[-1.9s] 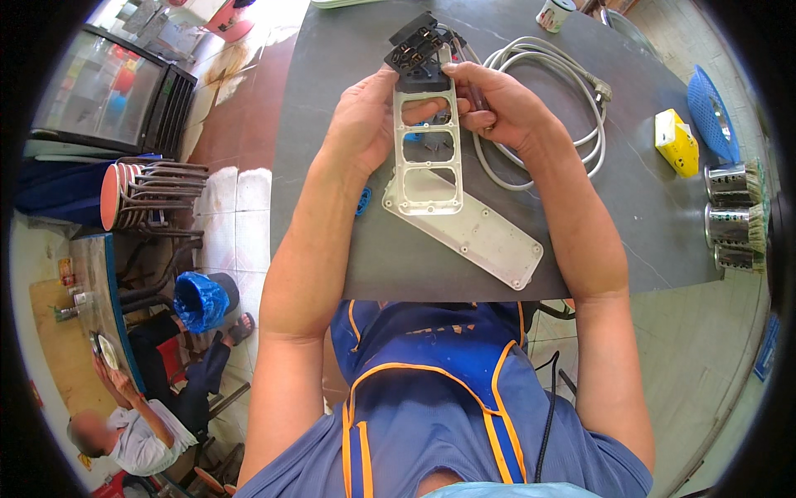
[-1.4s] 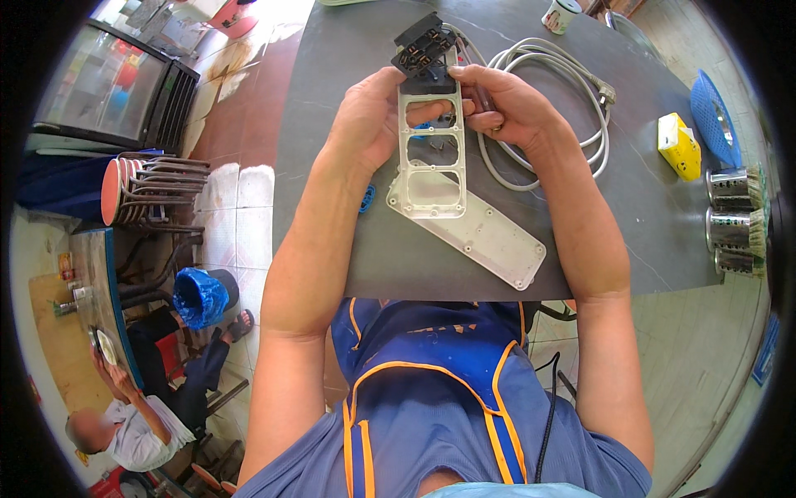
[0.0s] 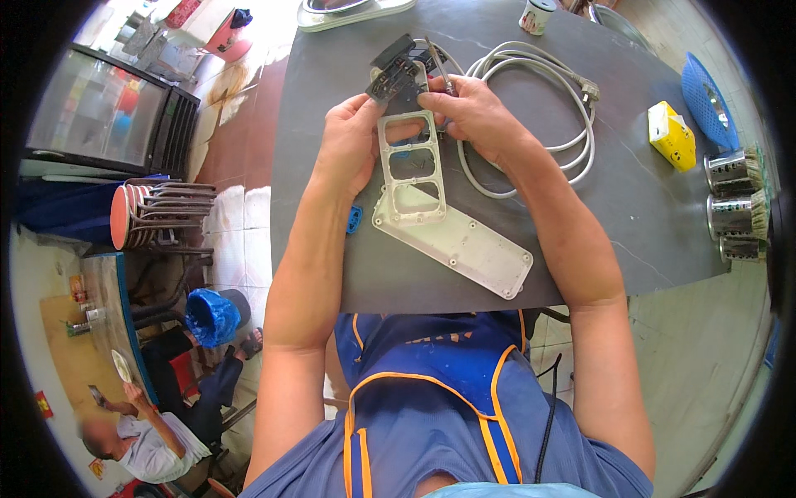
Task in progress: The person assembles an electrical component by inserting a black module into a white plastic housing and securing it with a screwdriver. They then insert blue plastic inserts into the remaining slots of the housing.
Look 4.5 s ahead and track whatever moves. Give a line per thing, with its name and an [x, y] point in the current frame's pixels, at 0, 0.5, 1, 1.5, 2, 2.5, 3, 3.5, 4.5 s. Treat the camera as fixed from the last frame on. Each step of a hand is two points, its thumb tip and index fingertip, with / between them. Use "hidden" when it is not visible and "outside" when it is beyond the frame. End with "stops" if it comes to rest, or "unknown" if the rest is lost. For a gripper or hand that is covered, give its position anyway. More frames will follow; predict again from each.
white power strip frame with black modules: [410, 144] [411, 146] [429, 138] [451, 125] [453, 127] [445, 129] [446, 128] [440, 132] [423, 145]
blue plastic socket insert: hidden hidden hidden [389, 120] [392, 119] [389, 98] [391, 89] hidden hidden
left hand: [381, 94]/[400, 96] [381, 92]/[402, 93] [357, 79]/[377, 81] [375, 137]/[371, 110] [380, 119]/[370, 110] [390, 93]/[382, 87] [404, 92]/[400, 77] [397, 88]/[401, 76] [380, 89]/[384, 88]
right hand: [418, 98]/[417, 96] [420, 99]/[417, 93] [432, 81]/[430, 78] [455, 68]/[450, 67] [457, 72]/[454, 69] [452, 78]/[444, 74] [448, 75]/[444, 75] [449, 80]/[442, 79] [428, 95]/[427, 91]

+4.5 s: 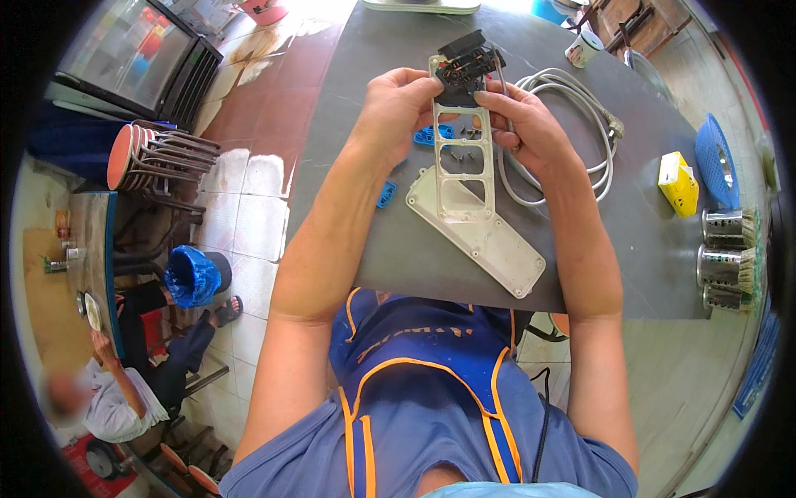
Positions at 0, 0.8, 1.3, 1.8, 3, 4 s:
white power strip frame with black modules: [463, 141] [454, 145] [516, 121] [551, 116] [555, 110] [541, 117]
blue plastic socket insert: hidden hidden [474, 75] [488, 64] [487, 59] [483, 64]
left hand: [436, 79]/[438, 79] [432, 76]/[431, 75] [462, 74]/[470, 65] [492, 83]/[474, 46] [486, 81]/[479, 45] [484, 87]/[476, 51]
right hand: [480, 96]/[476, 92] [476, 96]/[473, 90] [526, 88]/[498, 93] [530, 79]/[495, 77] [528, 83]/[487, 75] [517, 87]/[482, 83]

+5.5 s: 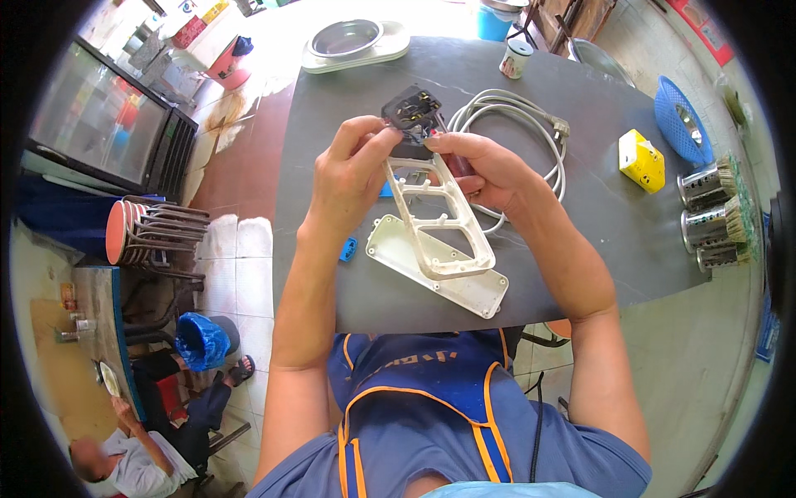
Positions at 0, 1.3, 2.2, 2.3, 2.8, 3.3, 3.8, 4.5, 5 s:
white power strip frame with black modules: [427, 193] [381, 113] [330, 91] [331, 89] [339, 83] [341, 84] [343, 85] [395, 167] [396, 179]
blue plastic socket insert: hidden [392, 137] [354, 121] [354, 119] [359, 121] [358, 121] [360, 125] hidden hidden
screwdriver with red handle: [455, 159] hidden [392, 92] [394, 90] [398, 89] [395, 93] [397, 95] [419, 106] [434, 114]
left hand: [383, 155]/[394, 133] [381, 140]/[369, 125] [336, 123]/[347, 132] [338, 123]/[348, 131] [346, 127]/[348, 127] [336, 125]/[346, 128] [352, 132]/[353, 129] [363, 140]/[366, 118] [349, 133]/[354, 118]
right hand: [433, 142]/[424, 151] [405, 139]/[403, 117] [372, 120]/[365, 110] [372, 119]/[366, 109] [379, 120]/[371, 108] [372, 123]/[370, 110] [374, 124]/[369, 110] [405, 121]/[402, 132] [407, 130]/[409, 131]

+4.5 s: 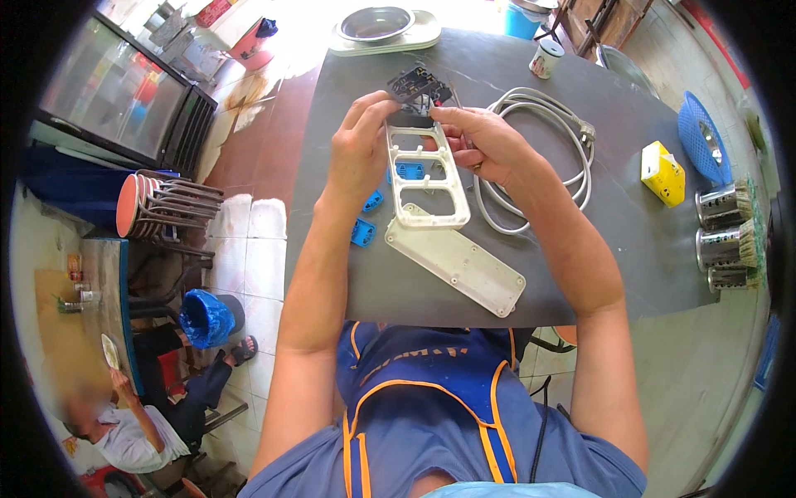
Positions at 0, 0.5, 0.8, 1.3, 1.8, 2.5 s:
white power strip frame with black modules: [420, 156] [420, 168] [414, 174] [405, 167] stops
screwdriver with red handle: [448, 96] [463, 105] [456, 109] [482, 141] [491, 104] [461, 99]
left hand: [389, 125]/[394, 103] [376, 117]/[381, 103] [405, 128]/[408, 115] [391, 123]/[398, 115] stops
right hand: [433, 110]/[429, 120] [435, 119]/[437, 120] [428, 130]/[428, 128] [484, 154]/[470, 118] [508, 121]/[483, 99] [466, 97]/[461, 83]

